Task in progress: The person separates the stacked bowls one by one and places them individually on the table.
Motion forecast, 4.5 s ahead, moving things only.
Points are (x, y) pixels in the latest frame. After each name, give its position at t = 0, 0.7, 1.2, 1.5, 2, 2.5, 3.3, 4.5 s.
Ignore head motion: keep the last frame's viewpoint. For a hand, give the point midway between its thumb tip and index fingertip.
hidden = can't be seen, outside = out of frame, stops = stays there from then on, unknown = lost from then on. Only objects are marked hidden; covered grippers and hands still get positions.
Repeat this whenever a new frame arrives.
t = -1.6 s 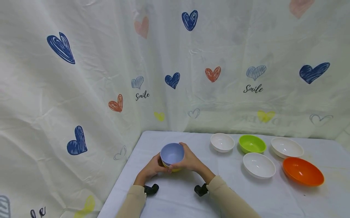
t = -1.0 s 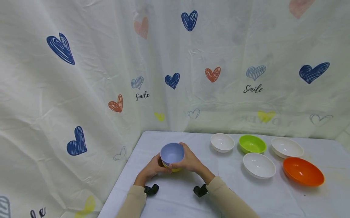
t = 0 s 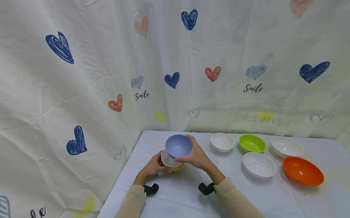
blue bowl: (179, 147) (195, 148) (210, 155) (217, 159) (221, 162) stops
right hand: (185, 147) (202, 148) (218, 155) (224, 159) (228, 162) (229, 164) stops

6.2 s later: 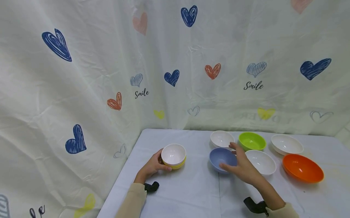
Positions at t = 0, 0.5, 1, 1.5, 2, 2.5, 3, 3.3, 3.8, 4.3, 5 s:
small white bowl: (173, 155) (173, 155) (173, 155) (173, 154) (173, 154) (173, 154) (175, 150) (178, 148) (182, 148) (186, 152) (188, 159)
small yellow bowl: (175, 167) (175, 167) (175, 167) (173, 167) (169, 166) (169, 165) (170, 164) (170, 162) (171, 160) (170, 154) (180, 144)
left hand: (175, 158) (176, 159) (175, 158) (175, 158) (175, 159) (175, 159) (175, 158) (175, 157) (176, 157) (177, 154) (182, 144)
right hand: (229, 154) (204, 153) (185, 149) (181, 153) (180, 154) (178, 155) (180, 151) (183, 149) (188, 150) (191, 152) (194, 160)

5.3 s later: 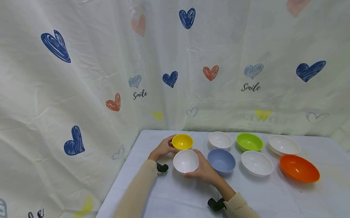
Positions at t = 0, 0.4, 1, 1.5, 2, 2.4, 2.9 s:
small yellow bowl: (182, 142) (185, 140) (187, 139) stops

